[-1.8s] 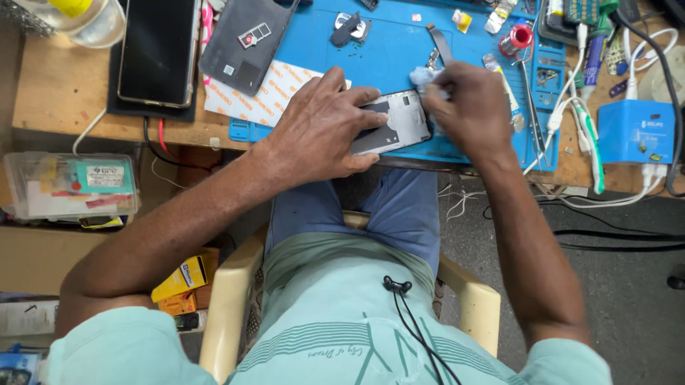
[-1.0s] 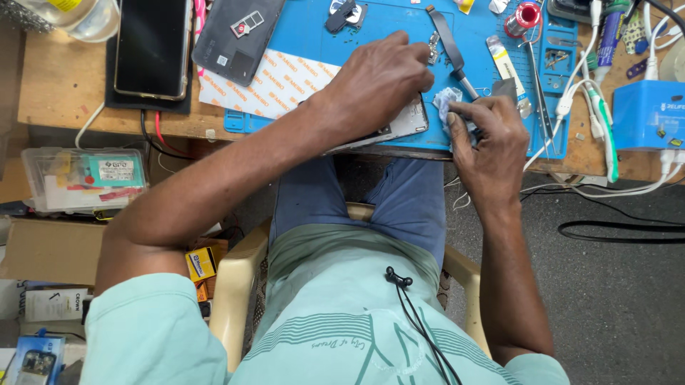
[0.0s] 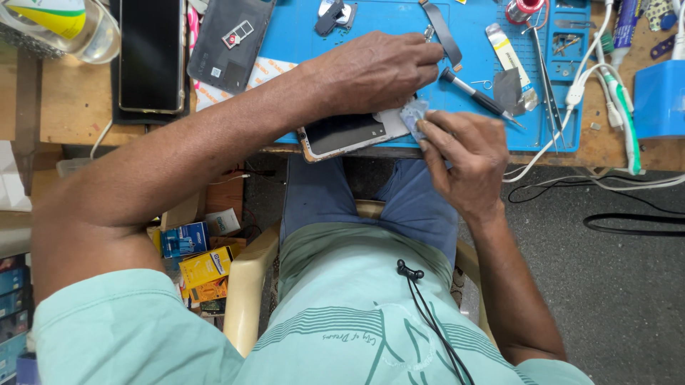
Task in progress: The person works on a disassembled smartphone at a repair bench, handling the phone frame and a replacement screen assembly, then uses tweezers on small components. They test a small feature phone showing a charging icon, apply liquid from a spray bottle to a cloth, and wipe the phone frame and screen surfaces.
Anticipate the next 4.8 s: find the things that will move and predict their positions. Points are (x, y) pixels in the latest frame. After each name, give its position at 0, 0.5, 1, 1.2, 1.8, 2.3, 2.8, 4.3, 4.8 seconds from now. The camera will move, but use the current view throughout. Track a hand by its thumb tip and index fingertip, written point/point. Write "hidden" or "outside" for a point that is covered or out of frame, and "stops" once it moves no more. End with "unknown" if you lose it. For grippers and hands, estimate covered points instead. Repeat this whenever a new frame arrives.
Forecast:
crumpled light blue cloth: (414, 117) (449, 109) (449, 108) (449, 108) (450, 109) (450, 109) (510, 86) (482, 108) (484, 108)
left hand: (413, 84)/(418, 76) (412, 81)/(411, 70) (413, 89)/(412, 83) (407, 76)/(407, 69) (405, 76)/(405, 74) (409, 88)/(414, 81) (407, 72)/(409, 65) (406, 87)/(411, 82) (413, 86)/(417, 82)
right hand: (424, 135)/(425, 120) (454, 119)/(462, 115) (452, 119)/(460, 116) (453, 119)/(461, 115) (455, 119)/(463, 116) (456, 120)/(463, 117) (508, 106)/(500, 91) (464, 98)/(476, 81) (464, 98)/(475, 86)

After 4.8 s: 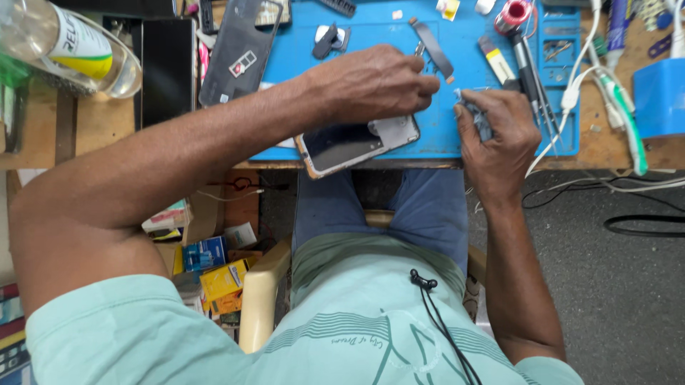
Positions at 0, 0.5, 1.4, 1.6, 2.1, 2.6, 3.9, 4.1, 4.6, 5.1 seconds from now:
smartphone frame with silver and black panel: (358, 141) (358, 141) (358, 141) (358, 141) (358, 141) (358, 141) (343, 153) (347, 151) stops
crumpled light blue cloth: (477, 118) (476, 117) (477, 117) (475, 117) (473, 116) (471, 105) hidden hidden hidden hidden
left hand: (409, 100)/(413, 96) (403, 93)/(405, 85) (394, 113)/(402, 94) (420, 204)/(423, 194) (410, 103)/(406, 94) (353, 142)/(342, 89) (342, 179)/(346, 144) stops
right hand: (458, 109)/(467, 97) (459, 110)/(465, 98) (458, 106)/(465, 96) (456, 108)/(463, 92) (455, 107)/(462, 95) (471, 107)/(475, 90) (355, 114)/(356, 114) (361, 113)/(364, 114) (353, 112)/(354, 112) (357, 113)/(361, 115)

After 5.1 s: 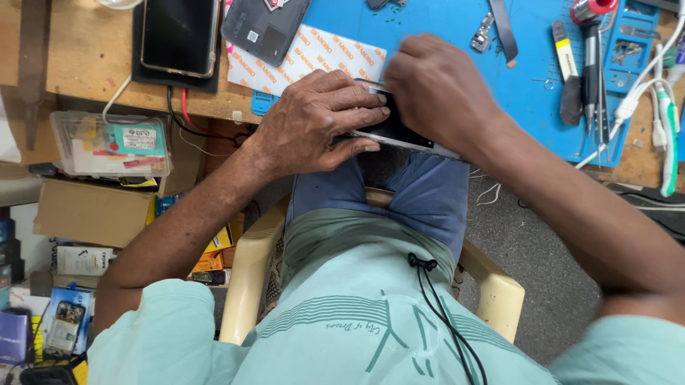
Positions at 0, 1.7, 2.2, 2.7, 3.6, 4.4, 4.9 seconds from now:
smartphone frame with silver and black panel: (398, 124) (423, 117) stops
green spray bottle: outside outside hidden hidden (206, 81) (211, 81) (239, 63)
left hand: (373, 154)/(383, 113) outside unknown
right hand: (397, 81)/(400, 84) outside unknown

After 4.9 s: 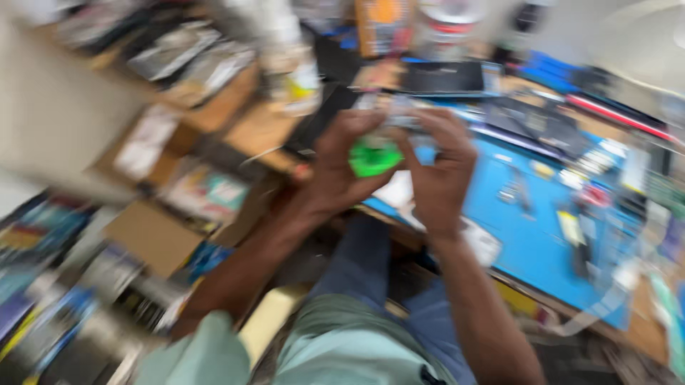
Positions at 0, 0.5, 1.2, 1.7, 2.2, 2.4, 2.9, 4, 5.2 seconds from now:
smartphone frame with silver and black panel: (476, 242) (476, 242) (476, 242) (476, 242) (476, 242) (476, 242) (448, 238) (459, 226) (449, 228)
crumpled light blue cloth: (402, 112) (399, 130) (523, 247) (520, 260) (530, 244) (503, 240) (439, 194) (464, 199) (464, 199)
green spray bottle: (375, 153) (342, 154) hidden hidden (250, 115) stops
feature phone with exposed green keypad board: hidden (655, 189) (655, 189) (655, 189) (655, 189) (655, 189) (655, 189) (655, 173) (531, 273)
white multi-head charging cable: hidden (621, 274) (621, 274) (621, 274) (621, 274) (621, 274) (621, 274) (621, 274) (495, 346)
left hand: (398, 161)/(384, 112) (362, 167)/(340, 118) unknown
right hand: (390, 135)/(406, 111) (366, 137)/(377, 115) (513, 247)/(515, 240) (512, 262)/(513, 250) (520, 245)/(525, 235) (499, 246)/(504, 237) (442, 202)/(448, 198) (629, 182)/(661, 172) (516, 309)/(534, 293)

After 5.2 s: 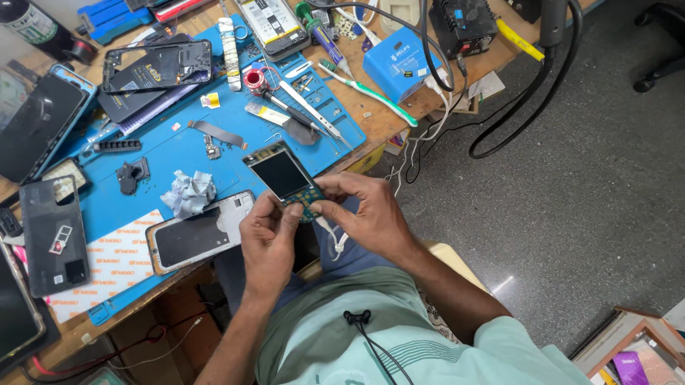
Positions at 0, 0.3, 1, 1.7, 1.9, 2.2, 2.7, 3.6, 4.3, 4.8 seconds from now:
feature phone with exposed green keypad board: (286, 182) (291, 197) (297, 140) (298, 130) (297, 131) (297, 131) (295, 129) (289, 132) (284, 126) (318, 135)
long metal tweezers: (315, 112) (315, 112) (346, 64) (394, 157) (390, 158) (388, 157) (384, 156) (405, 134) (352, 124) (352, 124)
white multi-head charging cable: (339, 244) (339, 256) (356, 226) (343, 221) (342, 221) (342, 221) (342, 219) (339, 220) (354, 212) (347, 222)
left hand: (300, 207)/(300, 204) (310, 222)/(306, 207) (329, 158)/(318, 136) (328, 150)/(317, 128) (328, 149)/(316, 129) (327, 150)/(317, 132) (327, 150)/(316, 130) (320, 152)/(312, 136) (316, 144)/(313, 129) (338, 161)/(336, 152)
right hand: (317, 208)/(314, 182) (324, 216)/(319, 201) (362, 102)/(358, 64) (362, 151)/(361, 142) (362, 151)/(362, 144) (366, 151)/(363, 144) (367, 149)/(364, 142) (375, 128)/(370, 118) (341, 177)/(337, 168) (346, 163)/(343, 144)

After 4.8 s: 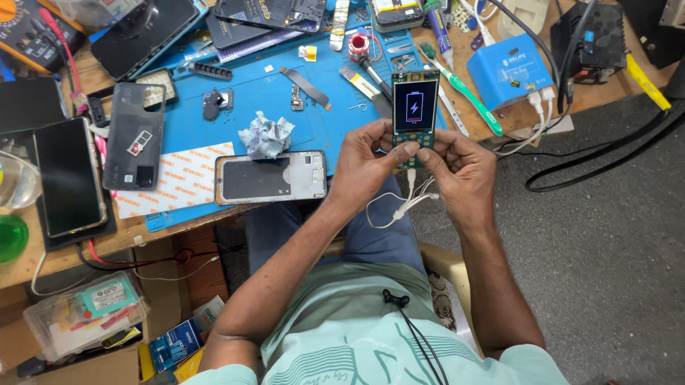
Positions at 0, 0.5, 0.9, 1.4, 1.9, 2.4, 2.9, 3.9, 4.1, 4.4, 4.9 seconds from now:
feature phone with exposed green keypad board: (414, 115) (401, 127) (405, 131) (409, 134) (422, 125) (424, 126) (428, 131) (421, 139) (409, 147) (407, 146) (425, 133)
white multi-head charging cable: (401, 211) (400, 219) (405, 221) (403, 221) (398, 221) (391, 221) (396, 224) (397, 222) (393, 225) (397, 234) (410, 233)
left hand: (415, 148)/(415, 139) (402, 157)/(401, 149) (405, 162)/(407, 151) (404, 160)/(403, 157) (411, 157)/(412, 151) (408, 159)/(407, 159) (409, 164)/(397, 170) (408, 161)/(410, 146) (399, 166)/(402, 155) (400, 171)/(403, 154) (405, 177)/(402, 141)
right hand: (420, 153)/(423, 133) (408, 165)/(410, 150) (410, 164)/(412, 154) (410, 171)/(412, 159) (418, 161)/(420, 156) (415, 169)/(420, 156) (421, 164)/(422, 155) (417, 164)/(421, 157) (410, 171)/(412, 161) (407, 173)/(408, 160) (426, 164)/(431, 144)

